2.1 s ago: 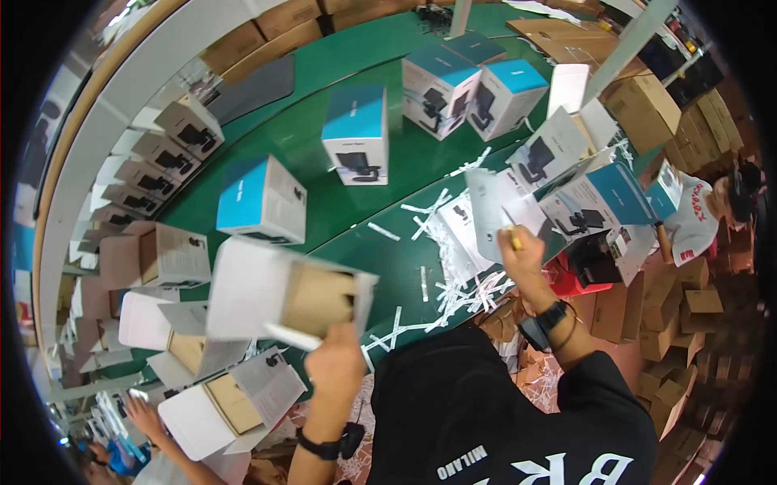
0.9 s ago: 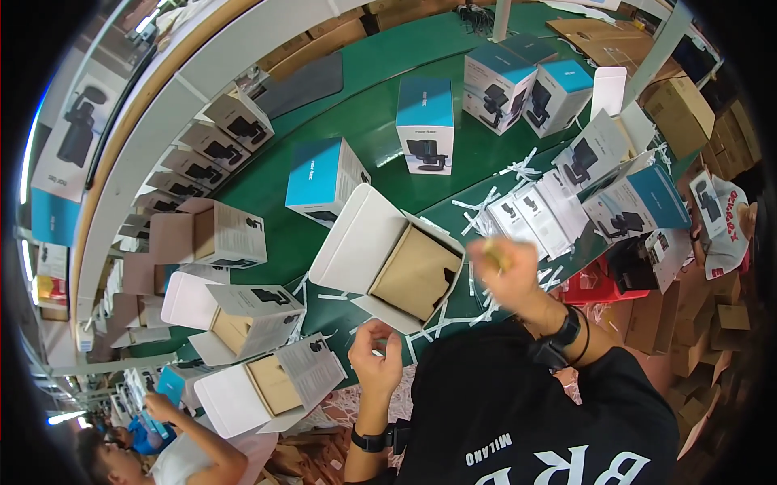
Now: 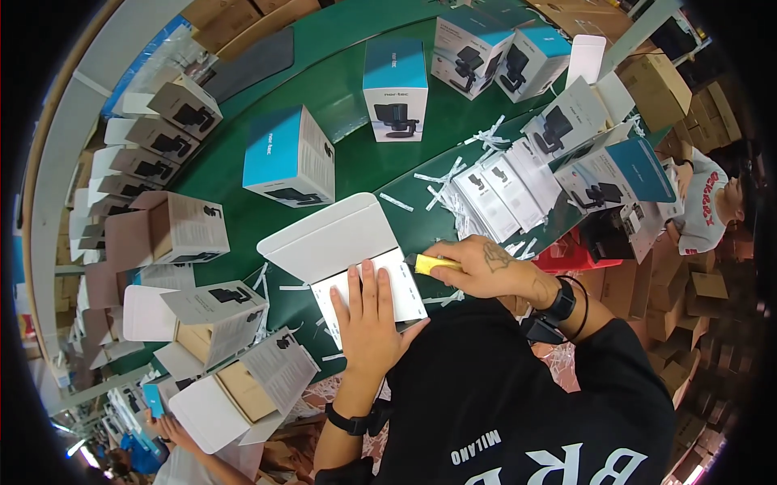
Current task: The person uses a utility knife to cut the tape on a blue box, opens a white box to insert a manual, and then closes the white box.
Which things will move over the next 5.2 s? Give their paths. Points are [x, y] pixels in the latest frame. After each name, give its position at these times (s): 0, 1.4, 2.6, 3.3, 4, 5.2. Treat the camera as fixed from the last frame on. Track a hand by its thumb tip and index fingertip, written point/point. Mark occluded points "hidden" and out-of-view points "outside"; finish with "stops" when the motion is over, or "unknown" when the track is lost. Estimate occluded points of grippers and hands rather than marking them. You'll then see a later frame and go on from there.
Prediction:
yellow utility knife: [435, 264] [491, 305] [318, 309] [373, 203] [455, 305] [507, 262]
white product box with blue lid: [358, 276] [355, 273] [353, 259] [355, 272] [382, 280] [370, 260]
left hand: [423, 322]/[379, 273] [421, 318]/[380, 279] [411, 321]/[400, 310] [400, 320]/[381, 293] [386, 306]/[371, 273] [387, 283]/[377, 265]
right hand: [434, 272]/[430, 264] [490, 315]/[504, 307] [324, 313]/[325, 298] [395, 202]/[390, 157] [460, 311]/[459, 302] [486, 284]/[497, 255]

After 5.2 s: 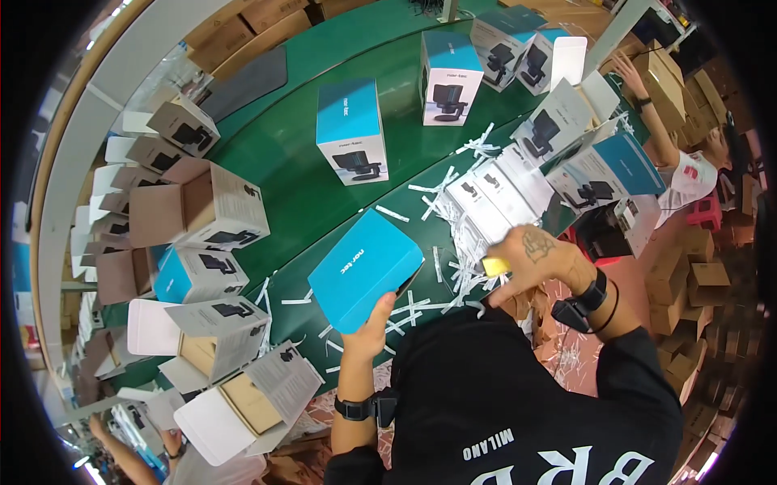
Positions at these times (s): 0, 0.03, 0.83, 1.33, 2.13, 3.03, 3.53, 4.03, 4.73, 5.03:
yellow utility knife: [494, 266] [488, 261] [431, 279] [431, 292] [435, 312] [424, 284] [440, 275] [494, 235] [481, 204] [488, 201]
white product box with blue lid: [364, 272] [364, 273] [373, 274] [369, 278] [370, 278] [369, 259] [380, 232] [334, 90] [338, 103] [338, 103]
white product box with blue lid: [209, 209] [209, 209] [209, 209] [209, 209] [209, 209] [209, 209] [209, 209] [209, 209] [256, 179] [339, 211]
left hand: [381, 292]/[371, 275] [383, 293]/[372, 275] [399, 330]/[399, 321] [370, 329]/[345, 296] [407, 317]/[384, 270] [386, 304]/[333, 262] [364, 283]/[315, 251] [316, 126]/[275, 121] [270, 218]/[266, 209] [339, 294]/[341, 277]
right hand: [475, 288]/[485, 259] [471, 288]/[476, 256] [415, 296]/[406, 268] [427, 293]/[410, 280] [424, 304]/[412, 295] [403, 293]/[411, 270] [425, 282]/[423, 263] [490, 242]/[490, 225] [490, 208]/[489, 198] [481, 209]/[483, 196]

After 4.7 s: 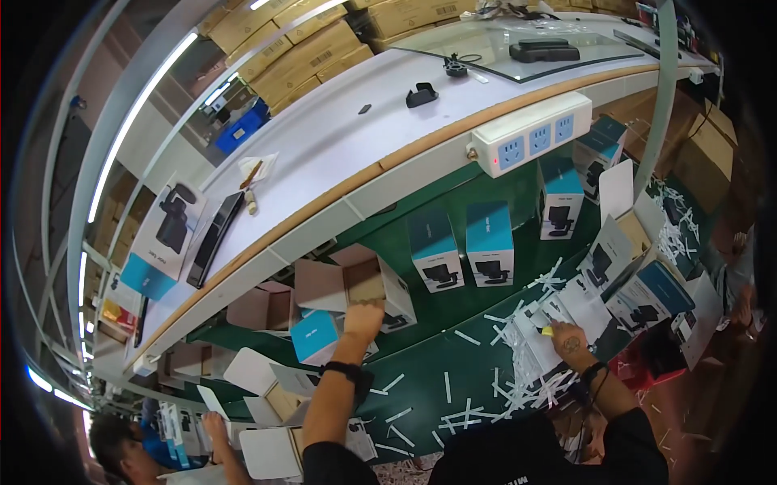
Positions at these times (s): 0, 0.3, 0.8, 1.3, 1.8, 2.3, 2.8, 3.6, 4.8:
yellow utility knife: [548, 331] [535, 334] [450, 386] [423, 398] [491, 403] [477, 382] [486, 382] [520, 385] [396, 402]
white product box with blue lid: [370, 285] [424, 328] [430, 357] [431, 358] [420, 373] [426, 373] [428, 373] [425, 376] [423, 366]
white paper manual: [538, 333] [518, 336] [424, 379] [399, 391] hidden hidden hidden hidden hidden
left hand: [375, 319]/[374, 311] [411, 384]/[415, 373] [424, 422]/[420, 406] [428, 420]/[423, 413] [400, 414]/[389, 398] [462, 421]/[440, 379] [464, 420]/[441, 381] [461, 420]/[441, 383] [455, 421]/[451, 412]
right hand: [554, 335]/[555, 326] [529, 340]/[531, 330] [447, 386]/[438, 356] [427, 400]/[417, 371] [466, 404]/[461, 388] [471, 392]/[476, 377] [487, 387]/[488, 380] [515, 408]/[533, 393] [398, 408]/[402, 396]

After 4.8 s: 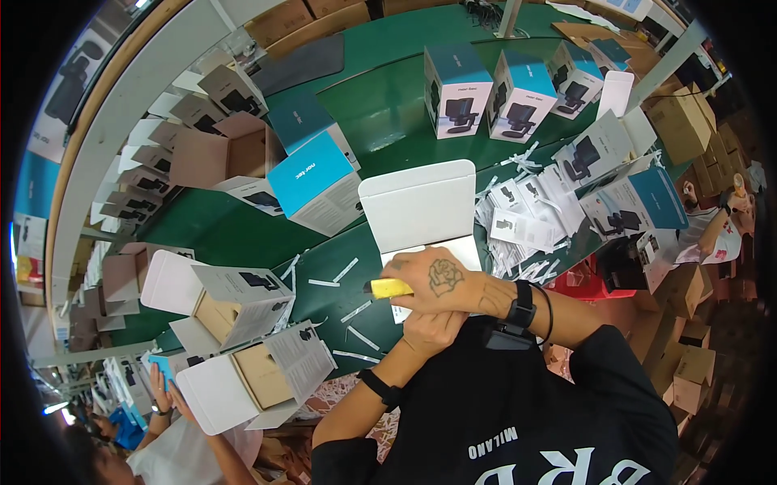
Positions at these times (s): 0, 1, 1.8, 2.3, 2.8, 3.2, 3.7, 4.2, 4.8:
yellow utility knife: [388, 287] [509, 274] [492, 325] [491, 299] [523, 297] [449, 316] [453, 317] [457, 320] [453, 329]
white product box with blue lid: [422, 233] [430, 280] [443, 287] [438, 284] [412, 293] [397, 302] [402, 290] [398, 291] [392, 290]
left hand: [462, 306]/[459, 294] [460, 322]/[454, 291] [464, 312]/[478, 299] [465, 305]/[471, 289] [443, 314]/[449, 300] [428, 354]/[436, 342] [390, 327]/[367, 299] [380, 336]/[370, 305] [427, 333]/[425, 295]
right hand: [394, 294]/[396, 278] [493, 290]/[488, 266] [490, 325]/[482, 341] [490, 301]/[493, 294] [503, 334]/[517, 295] [442, 326]/[435, 298] [441, 320]/[437, 300] [449, 320]/[436, 301] [444, 319]/[437, 310]

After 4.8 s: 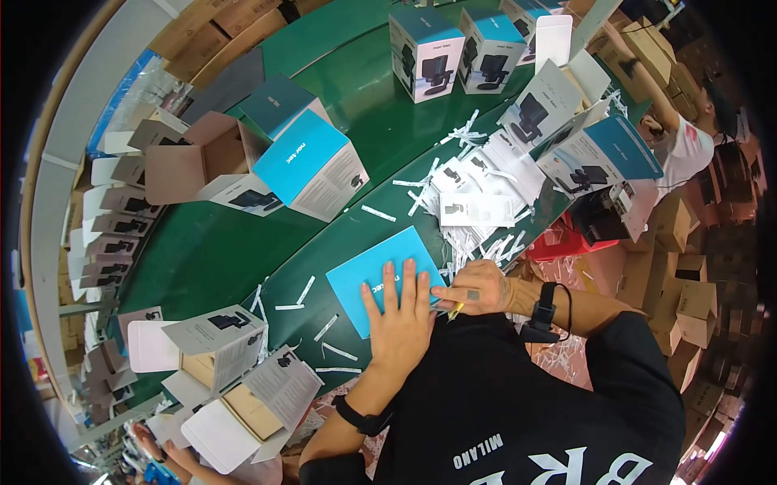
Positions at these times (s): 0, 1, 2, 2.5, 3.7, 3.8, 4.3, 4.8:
yellow utility knife: [456, 309] [446, 301] [454, 282] [490, 238] [347, 325] [291, 330] [275, 375] [281, 402]
white product box with blue lid: [385, 281] [383, 291] [206, 265] [183, 250] stops
white product box with blue lid: [225, 164] [225, 164] [225, 164] [225, 164] [225, 164] [225, 164] [252, 324] [251, 347]
white paper manual: hidden hidden [464, 225] [463, 225] [337, 331] [299, 336] [248, 355] hidden
left hand: [430, 320]/[419, 281] [383, 337]/[392, 275] [220, 273]/[175, 265] [211, 204]/[191, 179] [278, 388]/[305, 395] [268, 381]/[294, 389] [298, 380]/[315, 374] [299, 398]/[309, 395]
right hand: [444, 301]/[436, 293] [428, 312]/[429, 296] [458, 294]/[453, 281] [477, 245]/[483, 232] [353, 327]/[289, 281] [313, 342]/[246, 300] [271, 370]/[230, 361] [267, 396]/[244, 398]

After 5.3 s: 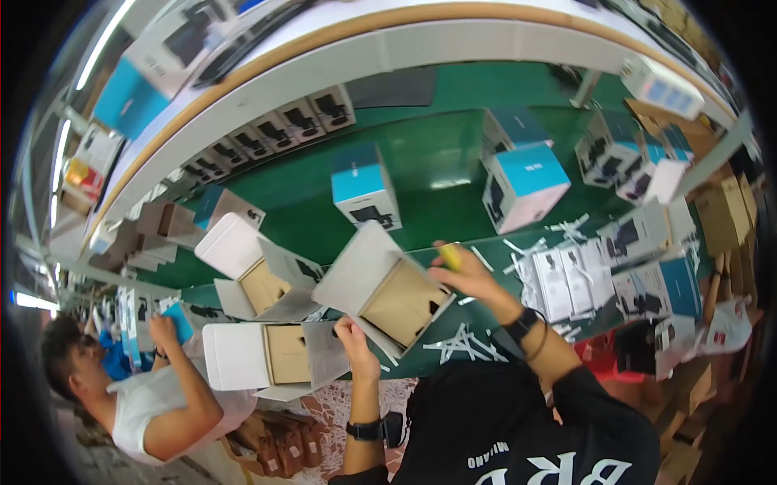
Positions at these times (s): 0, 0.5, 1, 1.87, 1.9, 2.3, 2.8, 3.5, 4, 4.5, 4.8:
yellow utility knife: [449, 257] [489, 297] [486, 289] [491, 290] [488, 290] [475, 290] [512, 299] [418, 309] [392, 326] [484, 219] [498, 343]
white product box with blue lid: [391, 295] [431, 295] [429, 283] [431, 284] [431, 284] [432, 284] [437, 292] [437, 283] [428, 282] [426, 287] [438, 309]
left hand: [365, 330]/[361, 318] [406, 313]/[374, 298] [467, 340]/[451, 292] unknown
right hand: [435, 268]/[438, 255] [469, 316]/[482, 279] [488, 293]/[489, 294] [489, 291]/[496, 300] [489, 292]/[496, 302] [481, 302]/[498, 302] [512, 308]/[515, 299] [419, 311]/[422, 303] [406, 326]/[400, 316] [477, 239]/[492, 182] [490, 353]/[494, 329]

